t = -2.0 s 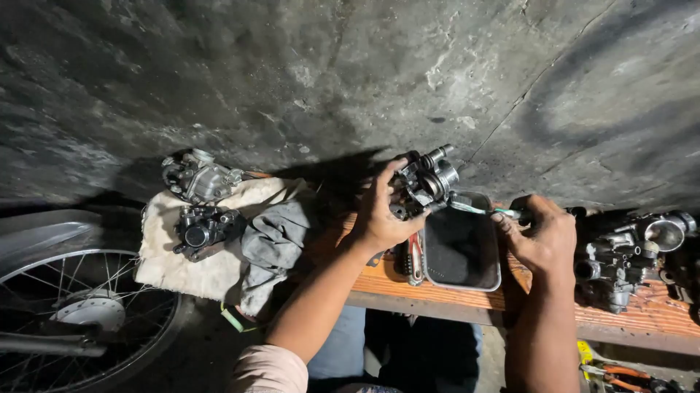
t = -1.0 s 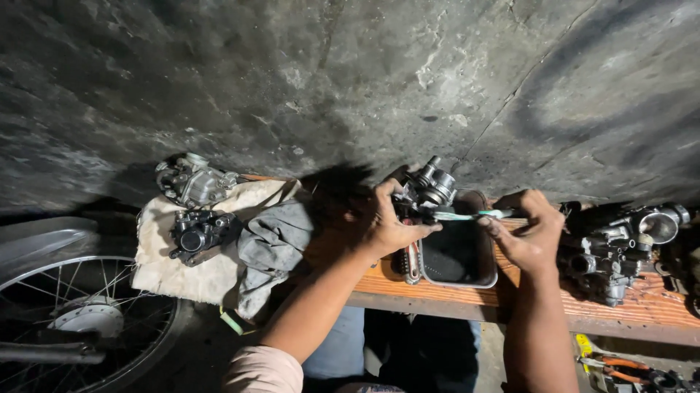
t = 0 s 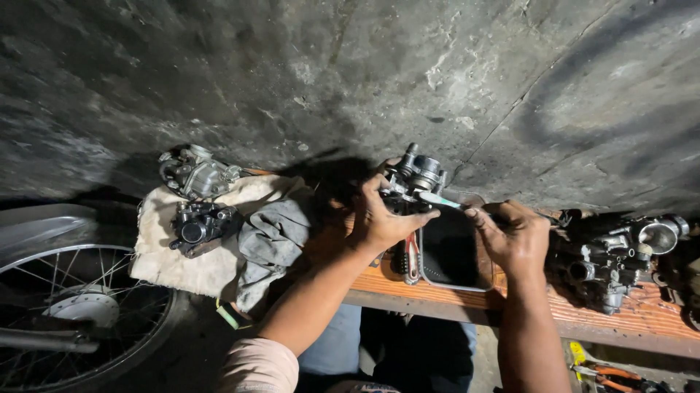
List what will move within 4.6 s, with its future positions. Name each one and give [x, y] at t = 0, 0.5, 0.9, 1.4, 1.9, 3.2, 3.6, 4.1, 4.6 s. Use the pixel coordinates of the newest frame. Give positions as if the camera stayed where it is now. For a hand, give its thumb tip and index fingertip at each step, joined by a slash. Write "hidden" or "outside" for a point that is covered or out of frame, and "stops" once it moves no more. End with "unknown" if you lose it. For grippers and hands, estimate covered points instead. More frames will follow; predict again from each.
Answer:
metal throttle body: [412, 181] [426, 186] [437, 193] [433, 192] [433, 194] [431, 194] [432, 198] [429, 204] [429, 208]
green and white toothbrush: [462, 207] [468, 212] [465, 215] [475, 215] [477, 216] [501, 214] [493, 214] [498, 216] [499, 217]
left hand: [439, 208]/[390, 183] [446, 220]/[397, 188] [447, 235]/[408, 197] [445, 229]/[402, 197] [444, 229]/[403, 193] [435, 228]/[401, 178] [436, 230]/[406, 174] [431, 232]/[412, 176] [430, 234]/[419, 178]
right hand: [477, 212]/[488, 214] [479, 218]/[488, 219] [474, 215]/[484, 216] [481, 215]/[490, 215] [488, 215]/[498, 215] [500, 216]/[513, 211] [497, 219]/[508, 213] [503, 221]/[512, 215] [502, 223]/[511, 216]

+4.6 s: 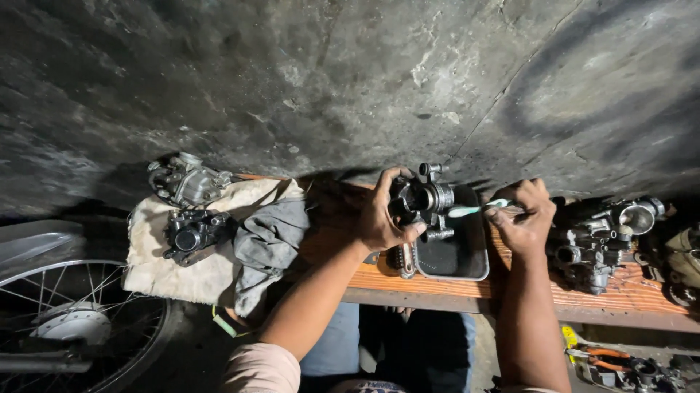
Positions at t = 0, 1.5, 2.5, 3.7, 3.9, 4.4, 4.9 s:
metal throttle body: [421, 201] [427, 209] [432, 215] [431, 215] [429, 213] stops
green and white toothbrush: [488, 206] [486, 205] [472, 207] [490, 198] [497, 193] [502, 194] [480, 195]
left hand: [424, 226]/[409, 172] [427, 235]/[421, 182] [426, 244]/[423, 186] [422, 243]/[420, 185] [427, 239]/[421, 186] [428, 239]/[422, 184] [420, 235]/[418, 181]
right hand: [491, 212]/[499, 205] [487, 211]/[493, 206] [477, 211]/[488, 205] [490, 201]/[505, 197] [498, 194]/[514, 194] [502, 195]/[515, 192] [477, 195]/[477, 198]

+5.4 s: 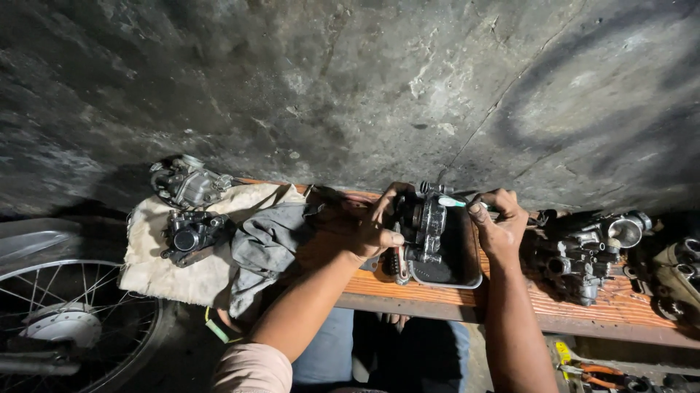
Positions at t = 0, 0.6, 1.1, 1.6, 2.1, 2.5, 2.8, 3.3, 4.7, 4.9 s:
metal throttle body: [422, 221] [425, 224] [429, 226] [425, 219] [424, 218] [423, 217] [423, 210] [408, 198] [412, 206] [409, 205]
green and white toothbrush: [476, 205] [488, 207] [475, 207] [497, 204] [480, 207] [479, 213] [502, 207] [477, 212] stops
left hand: [401, 243]/[413, 195] [401, 243]/[414, 191] [417, 248]/[421, 197] [415, 244]/[416, 192] [424, 248]/[419, 194] [421, 242]/[413, 191] [421, 239]/[409, 185] [419, 228]/[387, 173] [424, 232]/[408, 181] [423, 230]/[402, 176]
right hand: [472, 204]/[474, 208] [484, 206]/[492, 206] [475, 210]/[476, 211] [497, 204]/[497, 209] [481, 206]/[487, 211] [479, 213]/[480, 216] [504, 207]/[505, 215] [481, 217]/[498, 215] [478, 210]/[501, 217] [477, 215]/[509, 226]

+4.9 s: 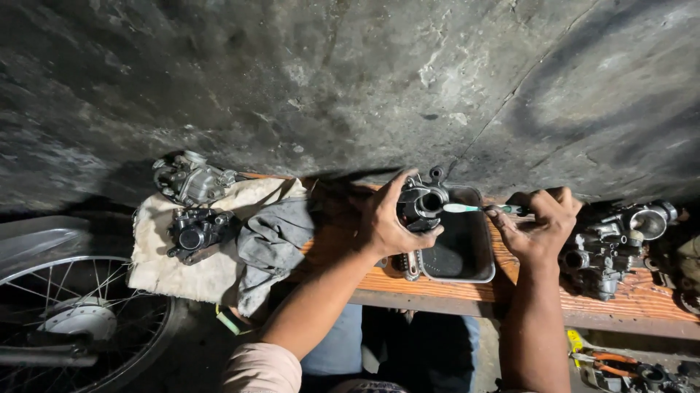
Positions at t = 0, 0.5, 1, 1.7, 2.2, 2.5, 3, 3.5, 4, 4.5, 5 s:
metal throttle body: [421, 202] [423, 198] [426, 194] [447, 212] [446, 209] [446, 210] [451, 212] [450, 212] [450, 213] [450, 212] [446, 208]
left hand: [436, 228]/[414, 172] [441, 226]/[415, 172] [438, 227]/[411, 186] [443, 226]/[448, 230] [436, 222]/[450, 229] [439, 225]/[450, 229] [442, 233]/[447, 234] [436, 229]/[436, 232] [433, 227]/[437, 231] [432, 226]/[437, 231] [438, 231]/[433, 218]
right hand: [494, 211]/[527, 222] [488, 220]/[529, 227] [492, 205]/[530, 218] [485, 213]/[493, 209] [482, 217]/[488, 206] [481, 217]/[490, 210] [485, 219]/[491, 208] [483, 221]/[491, 210] [484, 220]/[486, 207] [481, 220]/[484, 207] [486, 227]/[493, 194]

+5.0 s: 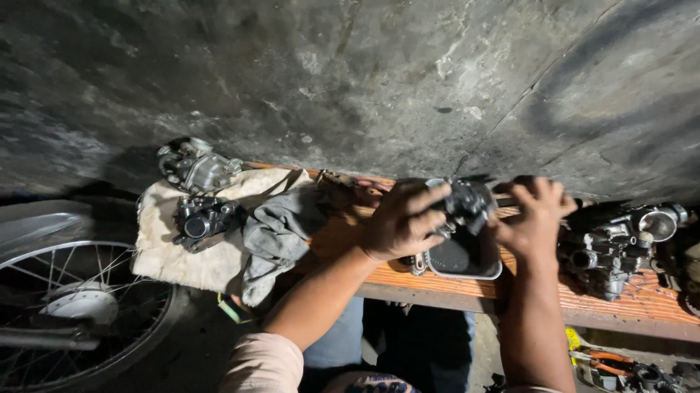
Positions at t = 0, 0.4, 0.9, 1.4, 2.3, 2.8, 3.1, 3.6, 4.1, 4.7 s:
metal throttle body: [462, 205] [356, 204] [258, 237] [265, 237] [300, 214] [296, 220] [299, 223] [302, 229] stops
grey rag: [277, 235] [277, 235] [277, 235] [304, 208] [306, 250] [306, 249] [318, 249] stops
left hand: [451, 229]/[448, 216] [369, 233]/[326, 187] [280, 254]/[226, 215] [286, 255]/[237, 215] [292, 235]/[262, 200] [291, 235]/[271, 191] [295, 239]/[279, 191] [291, 244]/[287, 195] stops
right hand: [496, 225]/[505, 192] [518, 188]/[532, 191] [323, 225]/[321, 202] [344, 200]/[347, 194] [311, 229]/[322, 189] [306, 222]/[314, 211] [315, 198]/[327, 195] [308, 204]/[314, 192] [315, 183]/[317, 191] [314, 201]/[324, 193]

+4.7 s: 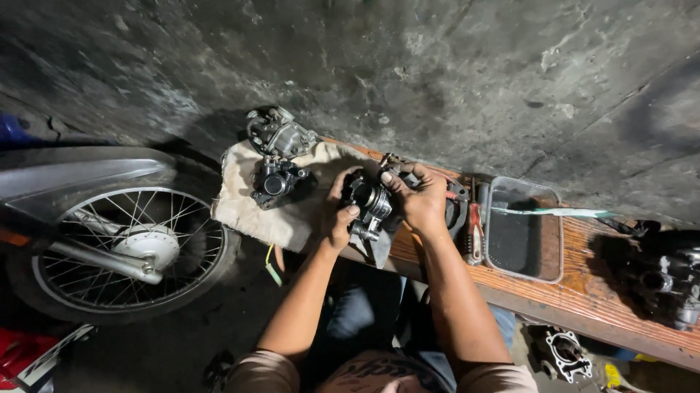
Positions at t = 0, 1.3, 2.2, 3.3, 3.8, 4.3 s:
metal throttle body: [370, 199] [379, 196] [411, 187] [406, 180] [401, 181] [389, 173]
grey rag: [386, 222] [387, 227] [431, 210] [435, 200] [418, 203] [401, 212]
left hand: [360, 207]/[361, 163] [370, 209]/[369, 160] [401, 205]/[389, 156] [406, 195]/[391, 147] [407, 194]/[390, 152] [396, 188]/[366, 153]
right hand: [381, 176]/[391, 170] [402, 170]/[411, 168] [465, 178]/[461, 182] [471, 177]/[466, 182] [428, 174]/[441, 172] [414, 206]/[414, 199]

